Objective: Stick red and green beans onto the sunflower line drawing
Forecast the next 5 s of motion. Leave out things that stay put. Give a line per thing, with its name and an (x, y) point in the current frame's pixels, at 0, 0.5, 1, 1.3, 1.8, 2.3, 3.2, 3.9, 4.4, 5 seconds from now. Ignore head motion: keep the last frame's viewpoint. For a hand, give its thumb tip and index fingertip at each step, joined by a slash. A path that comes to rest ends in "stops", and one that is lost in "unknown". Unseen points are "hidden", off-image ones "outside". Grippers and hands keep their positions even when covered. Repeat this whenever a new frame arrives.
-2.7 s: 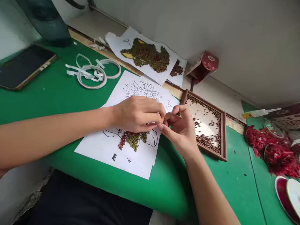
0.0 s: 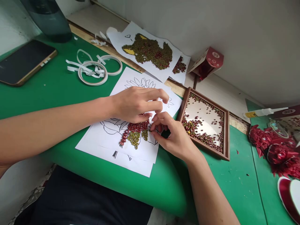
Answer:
left hand: (150, 111)/(157, 113) (150, 109)/(156, 112) (150, 111)/(156, 114) (151, 112)/(156, 114) (151, 114)/(152, 117) (152, 112)/(152, 116) (147, 111)/(150, 115) (148, 110)/(152, 114) (154, 117)/(145, 112) (147, 113)/(141, 112)
right hand: (157, 133)/(154, 125) (162, 132)/(152, 133) (161, 134)/(149, 135) (160, 134)/(149, 136) (196, 112)/(192, 103) (193, 116)/(190, 116) (190, 107)/(188, 109) (168, 114)/(164, 118) (165, 114)/(161, 115) (167, 113)/(161, 114)

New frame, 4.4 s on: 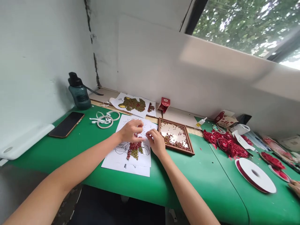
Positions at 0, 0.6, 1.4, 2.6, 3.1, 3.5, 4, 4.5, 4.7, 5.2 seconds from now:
left hand: (142, 137)/(137, 135) (139, 136)/(135, 136) (145, 133)/(146, 133) (142, 134)/(142, 135) stops
right hand: (148, 134)/(146, 136) (148, 133)/(146, 135) (149, 134)/(147, 135) (145, 134)/(144, 136) (145, 137)/(143, 138) (144, 138)/(143, 139) (145, 140)/(141, 140) (145, 140)/(140, 140) (145, 140)/(141, 141) (161, 132)/(159, 124)

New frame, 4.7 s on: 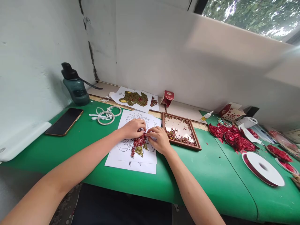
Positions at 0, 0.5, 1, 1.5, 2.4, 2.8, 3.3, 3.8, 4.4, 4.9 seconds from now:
small red bean: hidden hidden hidden hidden (171, 127) (153, 131) stops
left hand: (143, 131)/(145, 133) (145, 133)/(146, 133) (146, 134)/(148, 129) (140, 128)/(140, 130) (138, 128)/(151, 125) (149, 134)/(155, 122) (150, 132)/(151, 132) stops
right hand: (150, 137)/(145, 138) (167, 127)/(164, 119) (176, 130)/(182, 118) (180, 132)/(185, 119) (173, 128)/(179, 117) (155, 131)/(161, 117) (152, 130)/(158, 118) stops

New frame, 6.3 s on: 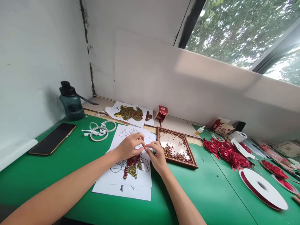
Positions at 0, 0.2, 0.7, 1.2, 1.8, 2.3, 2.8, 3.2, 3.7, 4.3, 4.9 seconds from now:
left hand: (143, 146)/(144, 147) (143, 146)/(144, 147) (143, 147)/(144, 148) (142, 147)/(143, 148) (143, 148)/(142, 148) (139, 147)/(140, 148) (139, 148)/(139, 150) (140, 147)/(139, 149) (139, 148)/(140, 150) (137, 151)/(139, 156) (137, 150)/(139, 156)
right hand: (146, 147)/(144, 148) (146, 147)/(144, 149) (146, 147)/(145, 149) (146, 148)/(145, 148) (145, 148)/(145, 150) (145, 151)/(143, 152) (144, 151)/(142, 153) (144, 152)/(142, 154) (143, 153)/(139, 153) (169, 145)/(169, 136) (164, 147)/(163, 137)

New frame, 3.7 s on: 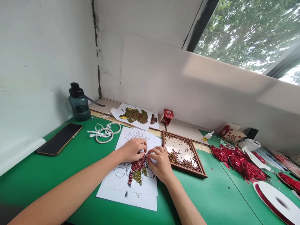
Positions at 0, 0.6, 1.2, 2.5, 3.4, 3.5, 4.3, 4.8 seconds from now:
small red bean: hidden hidden hidden hidden hidden (176, 146) (152, 154) (151, 155)
left hand: (144, 152)/(145, 154) (141, 155)/(143, 160) (141, 155)/(143, 161) (144, 152)/(146, 155) (143, 151)/(144, 154) (142, 151)/(144, 154) (143, 153)/(146, 156) (148, 155)/(149, 154)
right hand: (148, 158)/(143, 158) (175, 151)/(175, 141) (170, 153)/(169, 141) (175, 152)/(173, 146) (174, 149)/(172, 149) (178, 147)/(175, 147) (154, 154)/(152, 155) (152, 154)/(152, 155)

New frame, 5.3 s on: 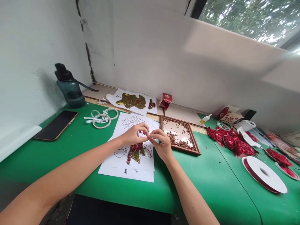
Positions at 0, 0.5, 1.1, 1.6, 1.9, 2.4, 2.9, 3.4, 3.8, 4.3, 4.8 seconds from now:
left hand: (148, 138)/(148, 138) (147, 137)/(146, 138) (143, 139)/(143, 141) (142, 139)/(142, 141) (141, 138)/(143, 140) (139, 135)/(143, 137) (139, 135)/(143, 137) (140, 136)/(143, 137) (141, 136)/(143, 137) (142, 138)/(143, 137) (144, 137)/(144, 135)
right hand: (149, 137)/(147, 138) (149, 136)/(147, 137) (147, 140)/(145, 141) (148, 141)/(144, 141) (147, 141)/(143, 141) (146, 141)/(142, 142) (146, 141)/(141, 142) (146, 140)/(140, 141) (147, 140)/(141, 140) (148, 140)/(142, 140) (149, 138)/(144, 139)

